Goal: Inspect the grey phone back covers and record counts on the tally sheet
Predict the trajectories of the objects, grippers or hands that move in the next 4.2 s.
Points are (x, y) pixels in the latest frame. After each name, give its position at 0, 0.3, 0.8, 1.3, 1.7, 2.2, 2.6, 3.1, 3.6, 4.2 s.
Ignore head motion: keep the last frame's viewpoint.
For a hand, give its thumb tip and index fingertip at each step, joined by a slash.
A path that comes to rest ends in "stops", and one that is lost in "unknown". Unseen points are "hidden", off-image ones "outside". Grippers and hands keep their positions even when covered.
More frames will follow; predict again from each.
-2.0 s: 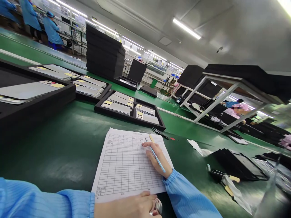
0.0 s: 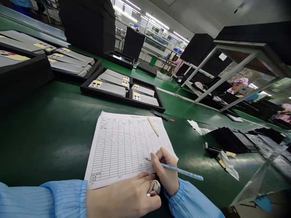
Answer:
light blue pen: (175, 170) (174, 164) (153, 139) (153, 139) (153, 139) (152, 138) (152, 139) (156, 138) (170, 165) (171, 168)
right hand: (151, 153)/(159, 164) (154, 146)/(158, 156) (142, 126)/(138, 126) (143, 125)/(138, 127) (141, 126)/(137, 129) (141, 126)/(137, 128) (141, 126)/(137, 128) (148, 126)/(143, 125) (148, 153)/(157, 166) (149, 158)/(160, 170)

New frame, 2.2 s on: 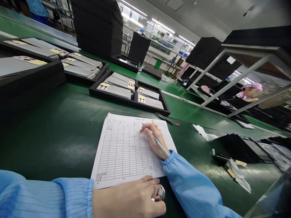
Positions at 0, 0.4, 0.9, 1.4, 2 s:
light blue pen: (157, 142) (157, 142) (161, 142) (175, 170) (176, 173)
right hand: (146, 129)/(142, 131) (146, 128)/(142, 131) (154, 130)/(149, 128) (153, 156)/(162, 171) (154, 162)/(165, 175)

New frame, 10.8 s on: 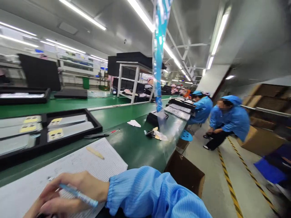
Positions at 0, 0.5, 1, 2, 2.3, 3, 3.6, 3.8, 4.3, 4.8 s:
light blue pen: (75, 193) (77, 192) (72, 195) (71, 198) (74, 197) (73, 198) (72, 198) (72, 198) (72, 197) (73, 191)
right hand: outside/(50, 196) (52, 203)/(50, 196) (55, 216)/(41, 202) outside/(39, 204) (51, 213)/(42, 203) (47, 212)/(43, 204) (50, 217)/(41, 204) (50, 217)/(41, 205) outside/(41, 203) (52, 214)/(42, 197)

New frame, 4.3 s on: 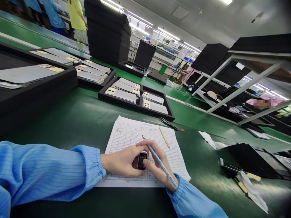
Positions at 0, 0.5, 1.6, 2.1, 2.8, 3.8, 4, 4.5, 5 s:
left hand: (144, 173)/(148, 163) (147, 169)/(149, 158) (147, 167)/(148, 157) (148, 168)/(150, 157) (147, 169)/(149, 157) stops

